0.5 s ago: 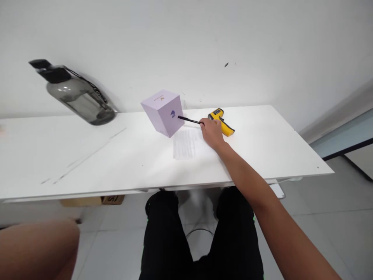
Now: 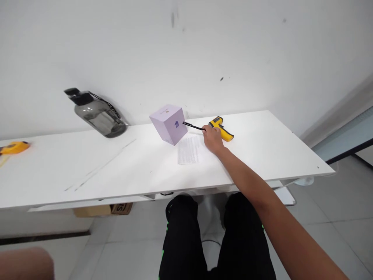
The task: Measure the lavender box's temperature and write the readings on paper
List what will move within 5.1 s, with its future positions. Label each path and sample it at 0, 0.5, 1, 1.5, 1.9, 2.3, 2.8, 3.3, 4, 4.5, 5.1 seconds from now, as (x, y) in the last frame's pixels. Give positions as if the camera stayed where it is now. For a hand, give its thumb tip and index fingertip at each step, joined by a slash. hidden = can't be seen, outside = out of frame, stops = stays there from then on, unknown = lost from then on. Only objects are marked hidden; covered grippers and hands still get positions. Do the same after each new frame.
black pen: (194, 127) (213, 131) (207, 136) (203, 134) (203, 134) (204, 134) (204, 134) (205, 133) (206, 130) (207, 134) (204, 140)
right hand: (203, 129)/(200, 129) (205, 126)/(209, 133) (198, 136)/(201, 142) (195, 140)/(202, 147) (195, 141)/(201, 147) (196, 141)/(200, 147) (196, 140)/(200, 146) (196, 140)/(200, 146) (197, 137)/(202, 144) (201, 127)/(201, 136) (203, 133)/(203, 130)

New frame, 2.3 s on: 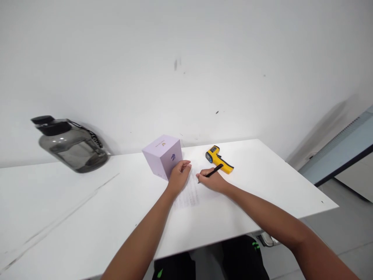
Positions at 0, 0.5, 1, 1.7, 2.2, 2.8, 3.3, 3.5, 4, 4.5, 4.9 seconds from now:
yellow infrared thermometer: (218, 159) (218, 159) (218, 159) (218, 159) (218, 159) (218, 159) (218, 159) (218, 159) (213, 154) (225, 153) (219, 156)
black pen: (211, 173) (211, 173) (212, 172) (214, 169) (217, 174) (210, 180) (195, 169) (190, 179) (185, 179) stops
left hand: (190, 165)/(190, 163) (189, 164)/(190, 163) (190, 164)/(191, 164) (190, 164)/(191, 163) (190, 164)/(191, 163) (193, 165)/(196, 168) (200, 170)/(197, 163) (197, 173)/(198, 163) (195, 169)/(195, 164) (172, 158)/(143, 153) (169, 159)/(146, 154)
right hand: (197, 176)/(202, 183) (197, 175)/(202, 182) (197, 175)/(202, 182) (199, 171)/(205, 179) (203, 161)/(202, 169) (204, 166)/(204, 162) (205, 170)/(197, 164) (208, 170)/(198, 163) (215, 162)/(218, 153) (216, 159)/(223, 153) (213, 161)/(219, 157)

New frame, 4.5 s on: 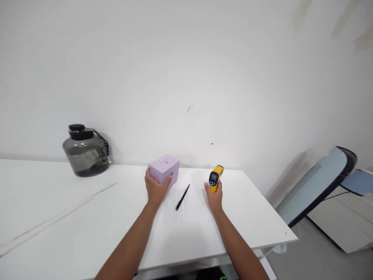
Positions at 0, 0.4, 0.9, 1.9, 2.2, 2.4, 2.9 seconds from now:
yellow infrared thermometer: (215, 178) (209, 179) (186, 186) (180, 187) stops
left hand: (171, 176)/(147, 167) (168, 176)/(149, 169) (164, 175)/(150, 170) (164, 178)/(154, 171) stops
right hand: (207, 182)/(213, 178) (204, 183)/(209, 180) (176, 189)/(178, 189) (173, 195)/(176, 197) stops

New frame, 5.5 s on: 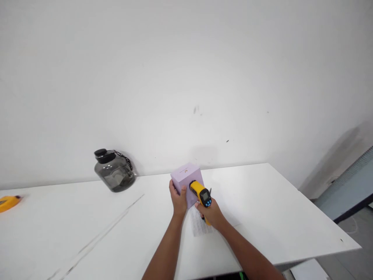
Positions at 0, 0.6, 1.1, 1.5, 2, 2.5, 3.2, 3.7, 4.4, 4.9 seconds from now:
lavender box: (186, 183) (187, 183) (187, 183) (191, 183) (190, 183) (190, 183) (191, 183) (194, 183) stops
yellow infrared thermometer: (201, 195) (202, 194) (204, 194) (216, 186) (215, 186) (213, 186) (216, 181) (228, 178) (244, 189) (242, 191)
left hand: (183, 185)/(173, 178) (183, 184)/(173, 178) (183, 184)/(173, 179) (184, 183)/(174, 178) (184, 183)/(174, 178) (185, 183)/(174, 178) (185, 184)/(174, 178) (199, 193)/(179, 181) (198, 201)/(180, 195) (199, 201)/(179, 194)
right hand: (194, 204)/(198, 202) (195, 203)/(199, 205) (197, 200)/(200, 199) (206, 192)/(209, 189) (204, 192)/(208, 190) (204, 193)/(207, 190) (208, 189)/(215, 180) (222, 184)/(226, 178) (242, 192)/(243, 186) (218, 200)/(207, 198)

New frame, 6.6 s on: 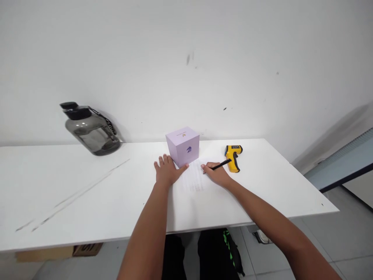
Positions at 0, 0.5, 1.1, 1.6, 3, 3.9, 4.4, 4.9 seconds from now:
black pen: (218, 166) (215, 167) (216, 166) (214, 167) (215, 166) (215, 165) (218, 167) (198, 174)
right hand: (201, 165)/(206, 174) (201, 168)/(206, 175) (202, 167)/(206, 175) (202, 168)/(210, 174) (202, 167)/(210, 173) (202, 167)/(210, 173) (203, 162)/(206, 167) (207, 166)/(202, 158)

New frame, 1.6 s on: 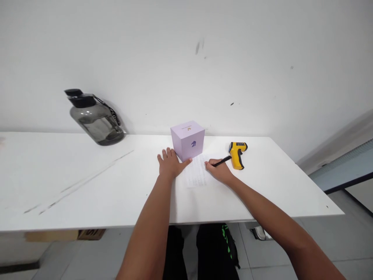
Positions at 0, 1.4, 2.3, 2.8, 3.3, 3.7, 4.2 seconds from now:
yellow infrared thermometer: (237, 153) (237, 153) (237, 153) (237, 153) (237, 153) (239, 153) (236, 146)
black pen: (219, 163) (220, 162) (219, 161) (222, 163) (201, 169) (196, 171) (196, 171)
right hand: (205, 163)/(213, 169) (205, 162)/(213, 169) (206, 163)/(213, 169) (207, 157)/(209, 163) (211, 162)/(205, 154) (232, 148)/(237, 156) (230, 149)/(231, 148)

